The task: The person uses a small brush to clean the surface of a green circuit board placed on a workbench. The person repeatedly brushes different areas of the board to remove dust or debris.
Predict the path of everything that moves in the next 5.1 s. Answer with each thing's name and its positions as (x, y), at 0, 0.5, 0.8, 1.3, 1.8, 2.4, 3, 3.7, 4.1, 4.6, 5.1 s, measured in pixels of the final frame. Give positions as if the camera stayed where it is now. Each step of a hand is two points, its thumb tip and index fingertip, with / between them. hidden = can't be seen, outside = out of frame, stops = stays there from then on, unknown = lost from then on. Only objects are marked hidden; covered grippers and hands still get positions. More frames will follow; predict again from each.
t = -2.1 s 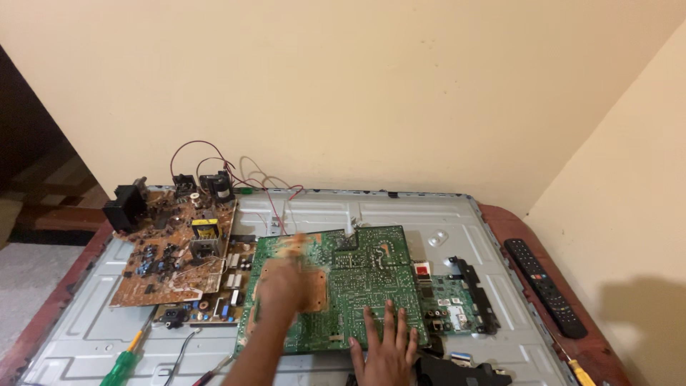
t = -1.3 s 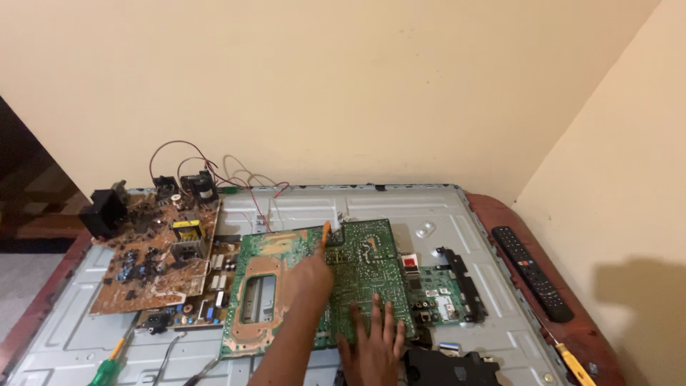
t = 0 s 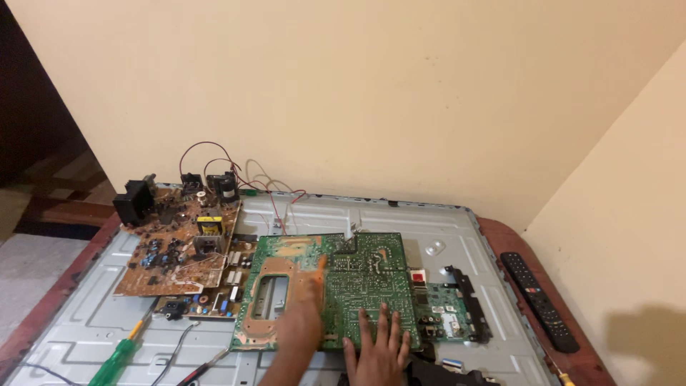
orange toothbrush: (319, 271) (291, 273) (340, 290) (317, 293) (280, 298) (272, 307) (318, 321) (327, 331) (268, 340) (308, 344) (327, 352)
left hand: (310, 305)/(305, 277) (284, 311)/(279, 286) (322, 334)/(324, 300) (305, 334)/(303, 298) (265, 344)/(267, 306) (259, 350)/(261, 314) (296, 373)/(305, 329) (303, 384)/(308, 339) outside/(255, 350) outside/(292, 353) (291, 385)/(284, 364)

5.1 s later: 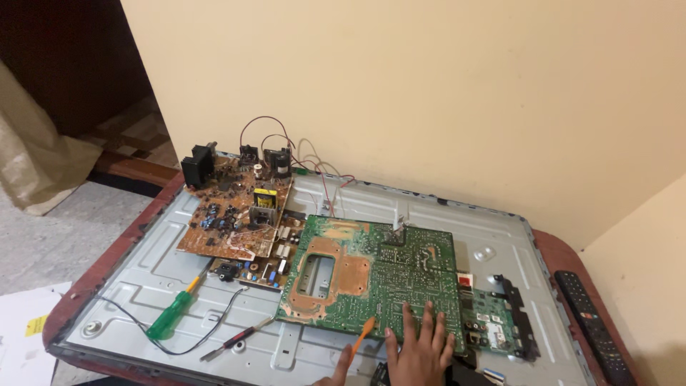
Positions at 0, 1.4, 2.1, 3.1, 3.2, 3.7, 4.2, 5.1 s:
orange toothbrush: (361, 337) (324, 328) (358, 312) (339, 328) (367, 332) (364, 331) (425, 341) (391, 324)
left hand: (324, 361)/(319, 340) (292, 355)/(285, 327) (341, 359)/(339, 320) (306, 361)/(321, 326) (336, 361)/(352, 329) (338, 363)/(348, 330) (387, 378)/(407, 340) (357, 357)/(376, 319)
right hand: (389, 330)/(408, 303) (389, 330)/(408, 303) (395, 330)/(409, 304) (463, 346)/(463, 332) (465, 343)/(465, 328) stops

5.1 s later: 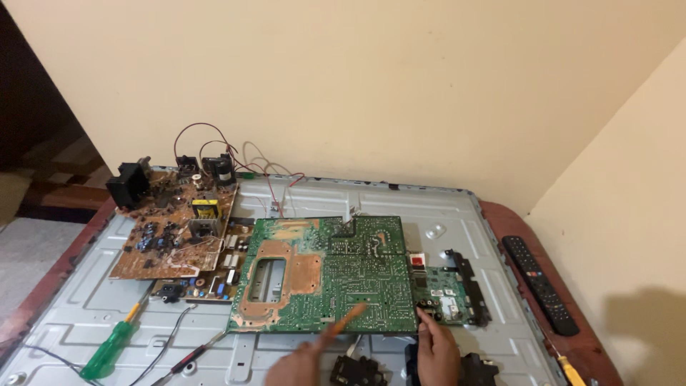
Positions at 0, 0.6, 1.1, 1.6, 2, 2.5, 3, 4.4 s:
orange toothbrush: (345, 321) (379, 323) (342, 312) (308, 308) (386, 310) (329, 310) (314, 309) (339, 303)
left hand: (314, 361)/(329, 319) (349, 363)/(366, 323) (313, 349)/(328, 317) (273, 354)/(291, 317) (351, 349)/(368, 312) (302, 349)/(308, 330) (282, 358)/(297, 314) (309, 345)/(322, 308)

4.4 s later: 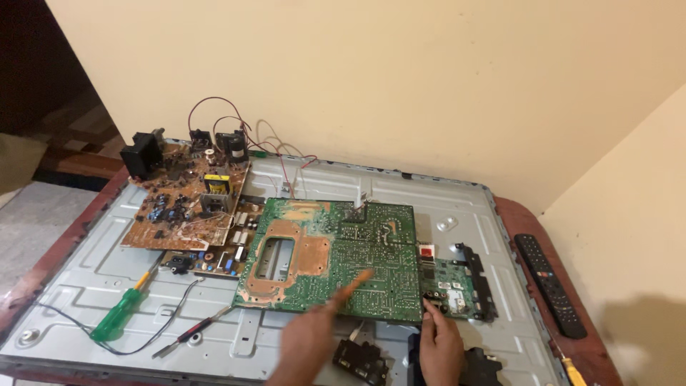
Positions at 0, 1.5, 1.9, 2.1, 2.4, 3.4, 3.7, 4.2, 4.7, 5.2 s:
orange toothbrush: (352, 286) (325, 276) (339, 275) (339, 277) (312, 269) (332, 275) (369, 282) (320, 270) (343, 288) (368, 289)
left hand: (320, 324)/(334, 290) (294, 314)/(309, 279) (308, 320)/(322, 280) (305, 317)/(324, 279) (285, 309)/(298, 275) (302, 312)/(316, 275) (344, 321)/(354, 284) (289, 309)/(306, 271) (309, 329)/(324, 292) (334, 328)/(349, 292)

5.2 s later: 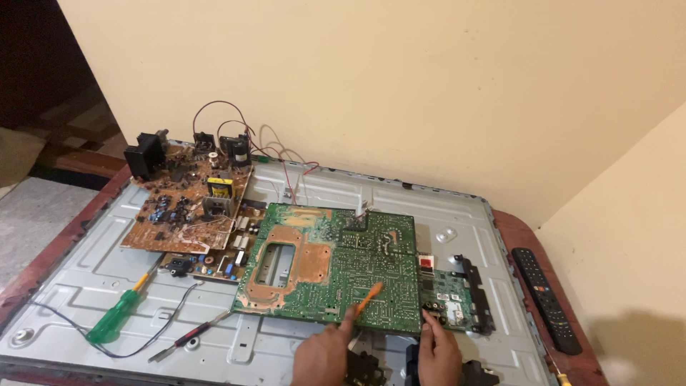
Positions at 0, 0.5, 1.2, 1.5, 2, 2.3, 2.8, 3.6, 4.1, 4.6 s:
orange toothbrush: (367, 299) (329, 275) (363, 284) (386, 287) (358, 274) (337, 266) (323, 268) (326, 237) (321, 246) (315, 256)
left hand: (331, 338)/(347, 302) (302, 316)/(314, 281) (341, 319)/(351, 287) (358, 323)/(373, 284) (336, 312)/(345, 278) (319, 296)/(321, 268) (306, 304)/(309, 277) (314, 263)/(313, 243) (312, 272)/(307, 251) (298, 293)/(301, 267)

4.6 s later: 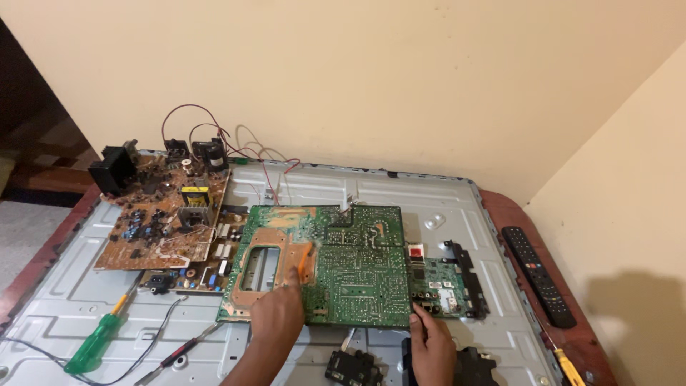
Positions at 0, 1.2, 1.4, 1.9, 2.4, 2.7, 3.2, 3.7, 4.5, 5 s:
orange toothbrush: (303, 258) (321, 253) (317, 236) (333, 219) (340, 213) (342, 235) (335, 247) (324, 242) (317, 257) (326, 260)
left hand: (289, 298)/(290, 270) (307, 296)/(307, 263) (307, 257)/(307, 246) (324, 244)/(321, 224) (332, 237)/(330, 217) (325, 277)/(329, 248) (320, 282)/(322, 255) (314, 274)/(312, 247) (303, 304)/(303, 266) (311, 301)/(309, 271)

